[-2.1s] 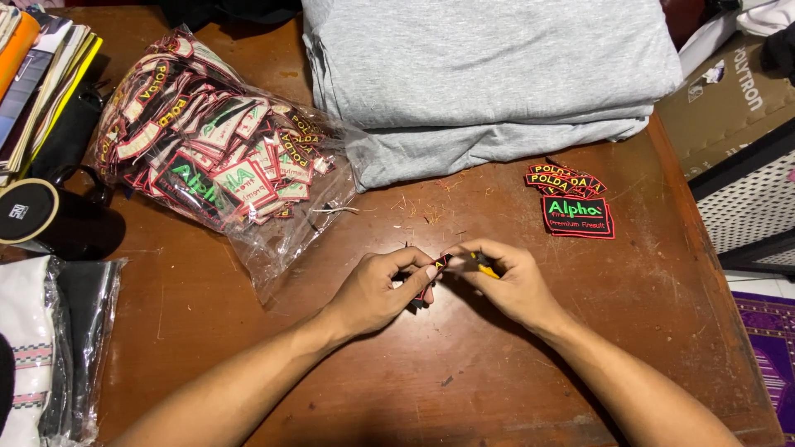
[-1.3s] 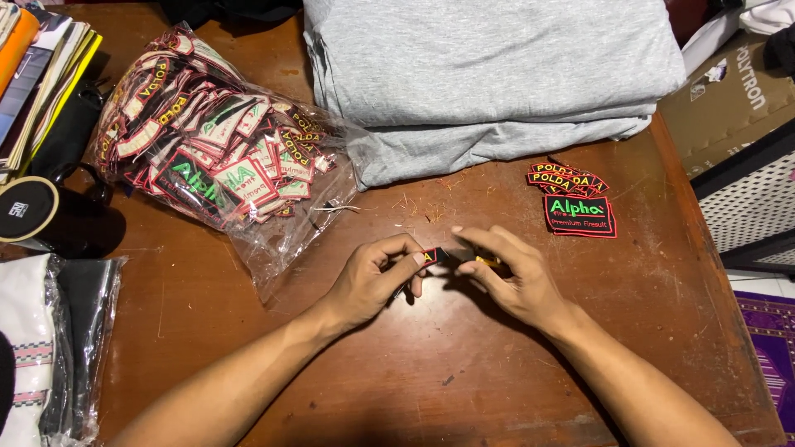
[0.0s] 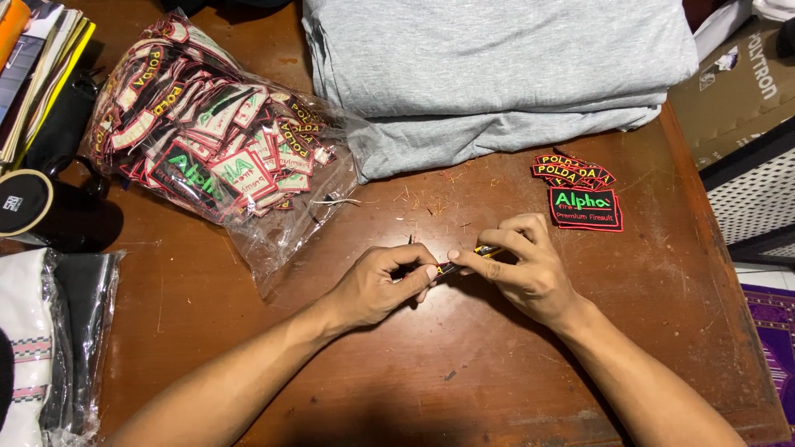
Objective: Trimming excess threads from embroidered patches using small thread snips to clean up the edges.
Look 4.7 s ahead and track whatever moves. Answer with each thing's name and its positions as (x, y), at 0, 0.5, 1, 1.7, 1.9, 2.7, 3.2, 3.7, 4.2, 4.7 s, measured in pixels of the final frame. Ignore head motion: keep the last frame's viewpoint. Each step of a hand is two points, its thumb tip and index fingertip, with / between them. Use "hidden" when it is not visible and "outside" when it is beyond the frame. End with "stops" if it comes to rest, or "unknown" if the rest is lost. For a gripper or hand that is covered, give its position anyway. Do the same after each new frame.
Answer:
yellow-handled thread snips: (475, 256) (474, 257) (474, 258) (474, 256) (474, 256) (474, 256) (486, 282) (490, 285) (499, 281) (499, 270)
right hand: (470, 270)/(460, 260) (471, 272)/(460, 261) (469, 271)/(459, 260) (470, 267)/(460, 256) (470, 267)/(462, 256) (473, 267)/(464, 256) (454, 275)/(449, 258) (455, 270)/(453, 273) (464, 259)/(463, 265) (468, 251)/(466, 252)

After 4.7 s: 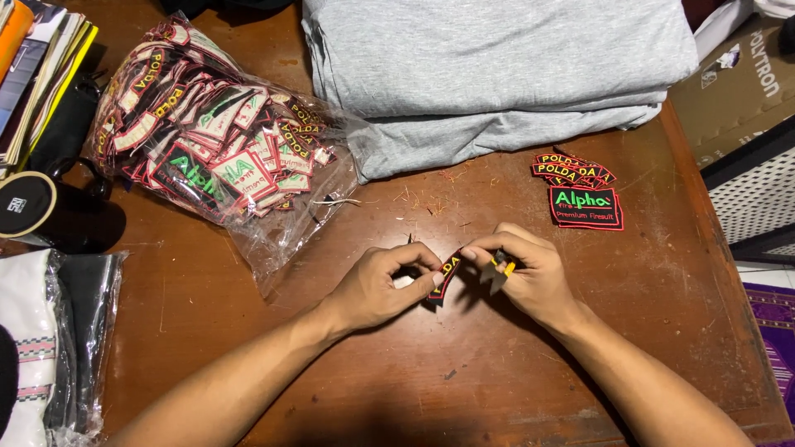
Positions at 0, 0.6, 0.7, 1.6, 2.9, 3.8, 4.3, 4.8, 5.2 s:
curved black POLDA patch: (443, 273) (430, 241) (434, 241) (434, 244) (433, 258) (434, 249) stops
yellow-handled thread snips: (498, 269) (467, 245) (469, 245) (470, 247) (467, 261) (458, 252) stops
left hand: (437, 277)/(440, 276) (429, 250)/(435, 243) (430, 252)/(436, 247) (428, 247)/(438, 250) (431, 255)/(440, 263) (431, 251)/(441, 253) stops
right hand: (467, 251)/(465, 251) (460, 255)/(450, 232) (463, 252)/(451, 230) (461, 254)/(447, 234) (465, 264)/(455, 254) (460, 258)/(450, 245) stops

